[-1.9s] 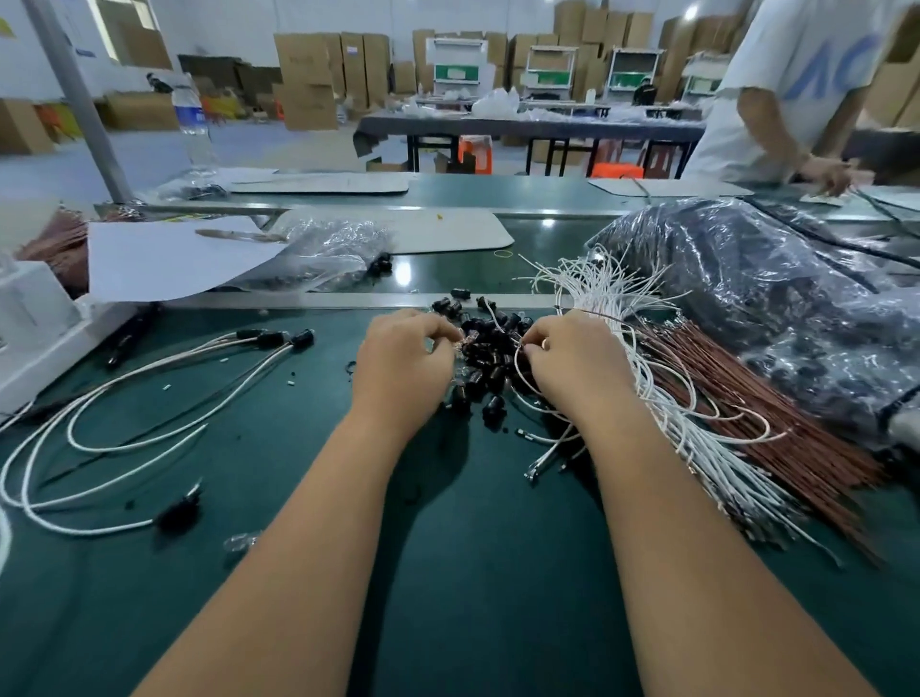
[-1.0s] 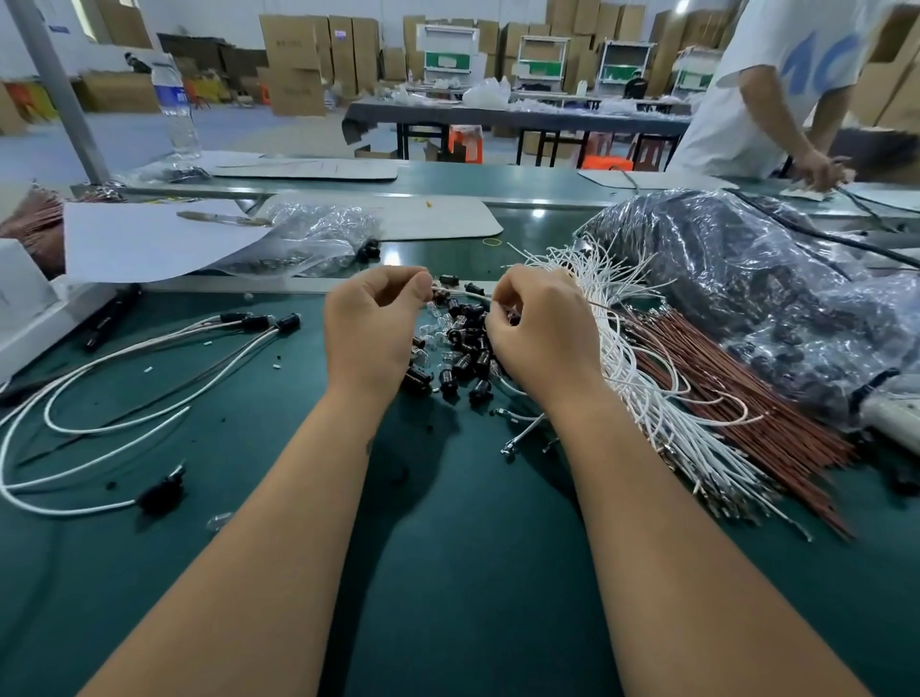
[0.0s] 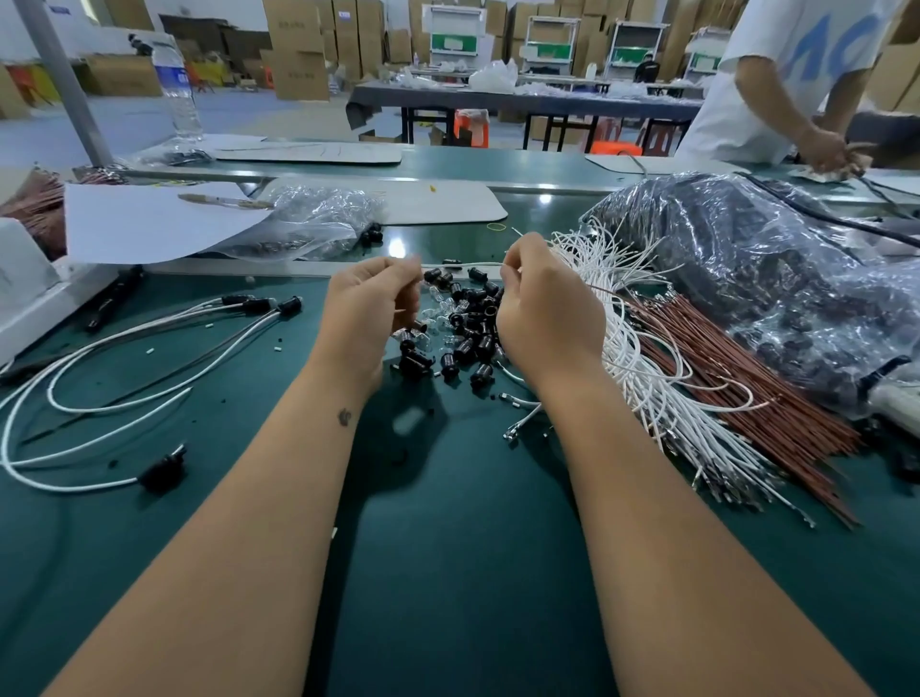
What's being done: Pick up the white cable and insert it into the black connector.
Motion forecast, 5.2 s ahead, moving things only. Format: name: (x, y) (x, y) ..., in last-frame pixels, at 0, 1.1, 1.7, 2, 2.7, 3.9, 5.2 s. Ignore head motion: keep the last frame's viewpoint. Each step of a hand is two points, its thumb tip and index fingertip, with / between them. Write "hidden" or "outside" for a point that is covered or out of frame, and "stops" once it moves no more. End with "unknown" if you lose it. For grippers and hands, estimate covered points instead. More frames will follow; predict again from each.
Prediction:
small black connector: hidden (457, 271) (425, 274) (433, 270) (442, 275) (456, 294) hidden
white cable: (482, 266) (472, 250) (474, 273) (479, 271) (478, 279) hidden hidden
brown wire: hidden (586, 285) (602, 291) (608, 293) (599, 287) (584, 285) hidden
left hand: (417, 266)/(418, 291) (451, 283)/(457, 269) (422, 290)/(415, 264) (431, 286)/(422, 264) (439, 287)/(433, 268) (451, 298)/(450, 285) (414, 258)/(425, 268)
right hand: (518, 271)/(510, 273) (461, 269)/(453, 254) (492, 264)/(476, 263) (497, 265)/(486, 264) (493, 280)/(471, 277) (463, 300)/(456, 309) (569, 258)/(559, 262)

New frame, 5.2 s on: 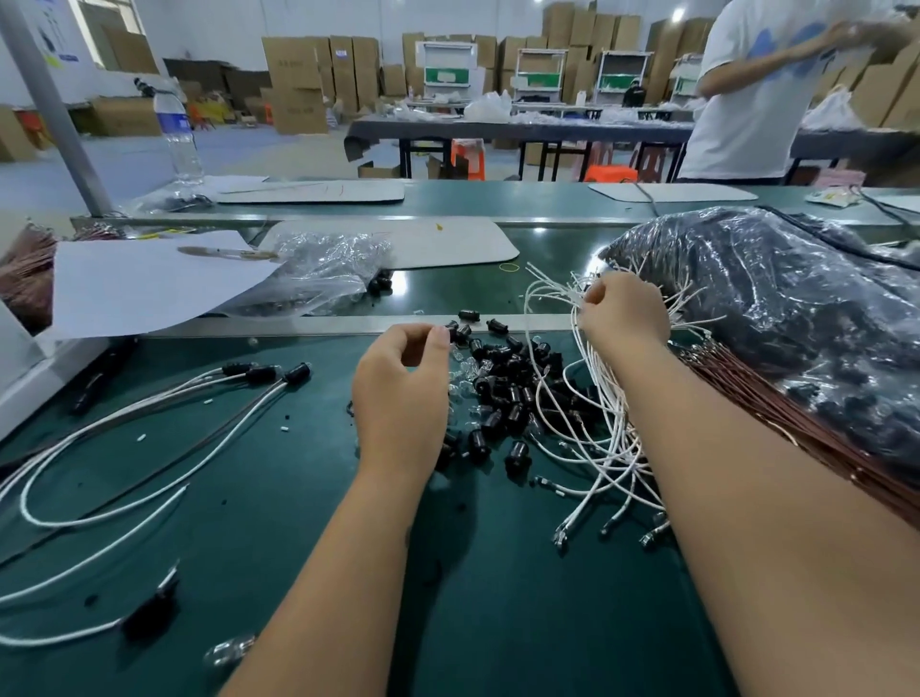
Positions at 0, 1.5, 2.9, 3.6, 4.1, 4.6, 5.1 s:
small black connector: hidden (468, 351) (462, 334) (486, 343) (481, 343) (470, 338) (479, 355)
white cable: hidden hidden (522, 391) (522, 411) (518, 388) (495, 338) (487, 343)
brown wire: hidden (636, 360) (661, 367) (636, 362) (633, 362) (626, 360) (637, 362)
left hand: (437, 324)/(448, 334) (454, 345)/(461, 352) (452, 346)/(455, 323) (476, 353)/(476, 334) (466, 355)/(462, 325) (456, 351)/(445, 317) (469, 363)/(462, 335)
right hand: (597, 305)/(586, 309) (481, 368)/(494, 386) (509, 342)/(506, 342) (500, 347)/(497, 344) (515, 332)/(512, 342) (494, 350)/(500, 359) (509, 351)/(511, 360)

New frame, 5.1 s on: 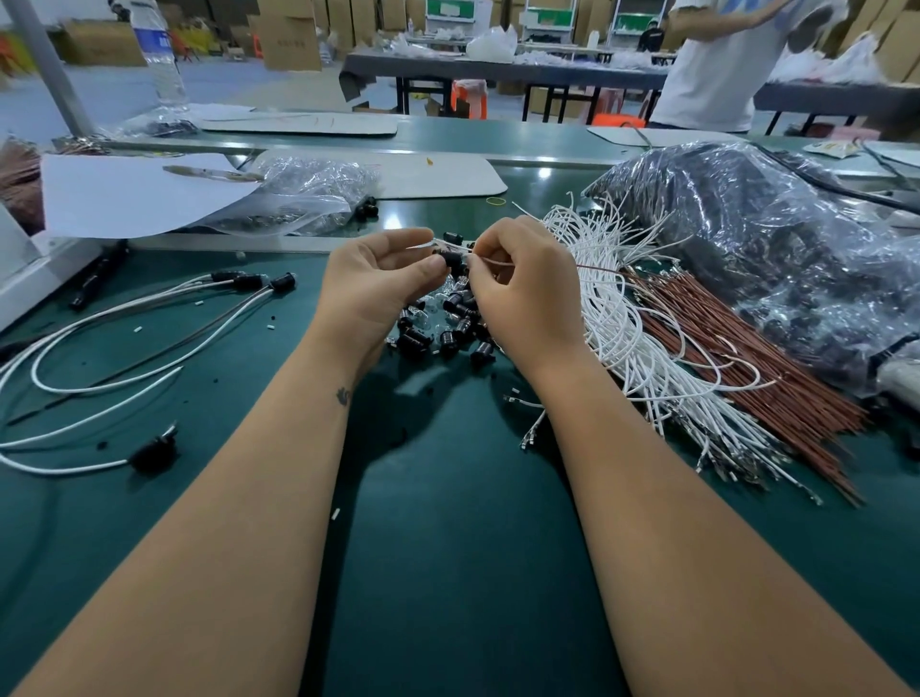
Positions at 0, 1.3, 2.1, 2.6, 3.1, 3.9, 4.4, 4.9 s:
small black connector: (450, 260) (442, 265) (443, 262) (445, 267) (413, 277) hidden hidden hidden
white cable: (457, 249) (459, 252) (454, 251) (461, 251) (495, 302) (499, 315) (439, 234) (438, 218)
left hand: (440, 267)/(434, 241) (453, 271)/(453, 259) (457, 272)/(453, 255) (453, 266)/(450, 266) (400, 265)/(430, 266) (459, 256)/(434, 292) (351, 202)/(336, 233) (297, 234)/(292, 255)
right hand: (477, 257)/(479, 264) (478, 263)/(480, 238) (478, 267)/(468, 266) (491, 262)/(482, 261) (492, 242)/(486, 237) (492, 263)/(481, 262) (525, 259)/(519, 272) (553, 208)/(555, 249)

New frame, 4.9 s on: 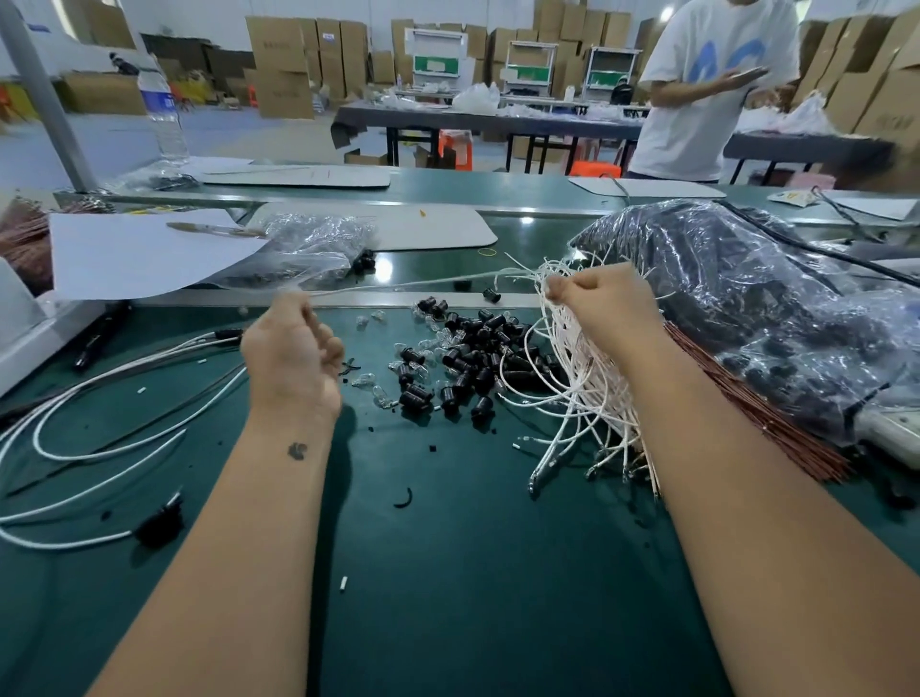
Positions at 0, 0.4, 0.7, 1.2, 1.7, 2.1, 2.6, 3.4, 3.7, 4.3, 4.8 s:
small black connector: hidden hidden hidden hidden (407, 331) (404, 323) (400, 313) (434, 312) (444, 313) (453, 322) (456, 322)
white cable: (438, 280) (504, 254) (517, 190) (472, 308) (458, 327) hidden hidden hidden hidden hidden hidden
left hand: (305, 296)/(301, 319) (422, 317)/(413, 356) (436, 319)/(424, 360) (411, 312)/(410, 350) (445, 322)/(449, 330) (386, 312)/(384, 347) (409, 327)/(417, 293) (427, 323)/(419, 281) (438, 326)/(430, 299) (444, 329)/(443, 314) (446, 327)/(444, 312)
right hand: (545, 269)/(548, 305) (607, 168)/(583, 202) (592, 136)/(569, 186) (627, 322)/(609, 260) (475, 325)/(455, 321) (475, 321)/(473, 332) (476, 317)/(466, 317) (468, 325)/(459, 322) (469, 317)/(462, 320) (469, 322)/(460, 317) (474, 322)/(476, 283)

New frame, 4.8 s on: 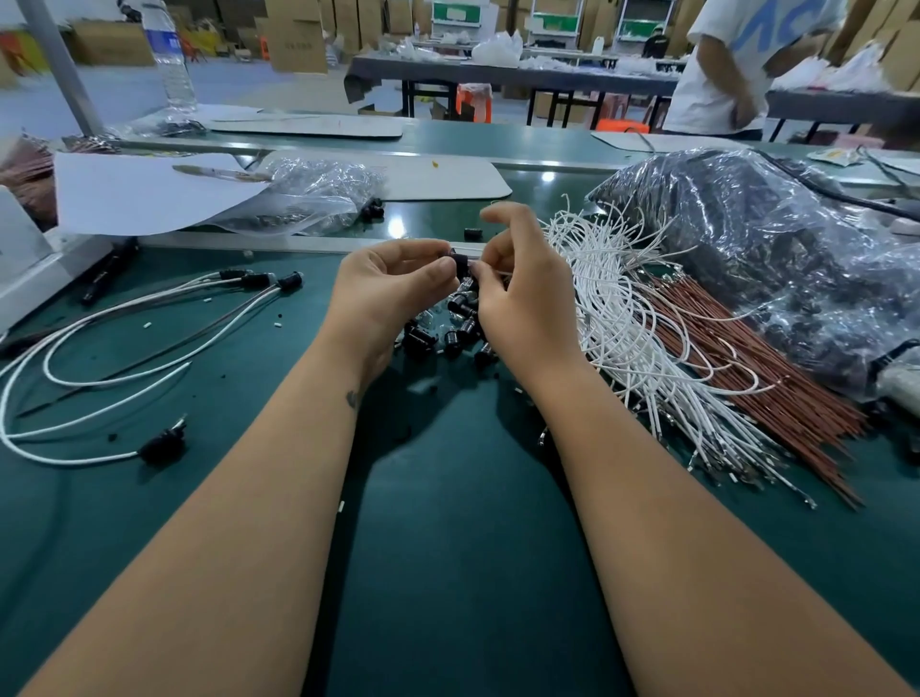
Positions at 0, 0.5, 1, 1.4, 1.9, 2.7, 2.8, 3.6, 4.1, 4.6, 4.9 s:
small black connector: (460, 264) (459, 265) (455, 260) (455, 274) (465, 271) hidden hidden (465, 244) (472, 253) (443, 235) (442, 237)
left hand: (450, 270)/(448, 253) (456, 278)/(457, 255) (447, 265)/(446, 253) (446, 280)/(453, 270) (456, 274)/(461, 264) (460, 282)/(476, 267) (464, 280)/(480, 262) (456, 238)/(456, 227) (489, 275)/(481, 244) (462, 253)/(450, 215) (457, 257)/(445, 233)
right hand: (479, 265)/(482, 222) (481, 269)/(486, 217) (472, 263)/(471, 274) (467, 268)/(466, 287) (479, 260)/(475, 267) (488, 257)/(485, 273) (489, 255)/(485, 274) (474, 251)/(469, 260) (490, 274)/(480, 266) (496, 249)/(494, 253) (492, 239)/(485, 237)

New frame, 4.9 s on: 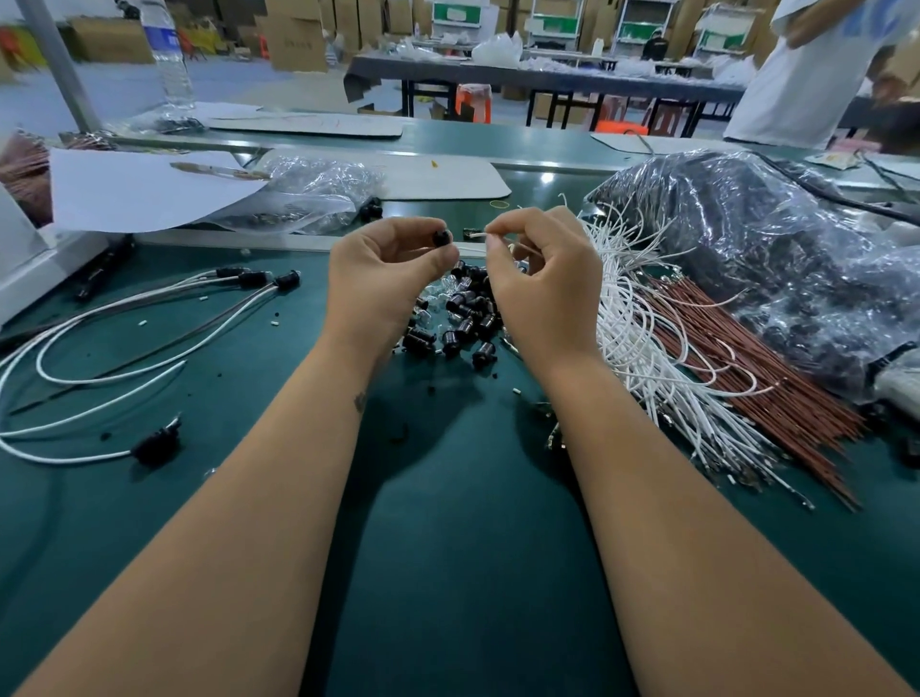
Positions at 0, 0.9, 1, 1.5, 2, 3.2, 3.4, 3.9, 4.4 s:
small black connector: (441, 237) (435, 247) (437, 246) (452, 262) (452, 259) (449, 257) (449, 256) (431, 251) (433, 255)
brown wire: (486, 234) (524, 225) (582, 185) hidden hidden hidden hidden hidden hidden
white cable: hidden hidden hidden hidden (595, 245) hidden hidden (474, 249) (473, 249)
left hand: (456, 257)/(445, 233) (449, 253)/(444, 239) (447, 253)/(443, 239) (460, 261)/(462, 253) (461, 259)/(464, 253) unknown
right hand: (492, 240)/(484, 238) (538, 222)/(528, 222) (588, 194)/(574, 186) (633, 210)/(613, 192) (607, 237)/(607, 243) unknown

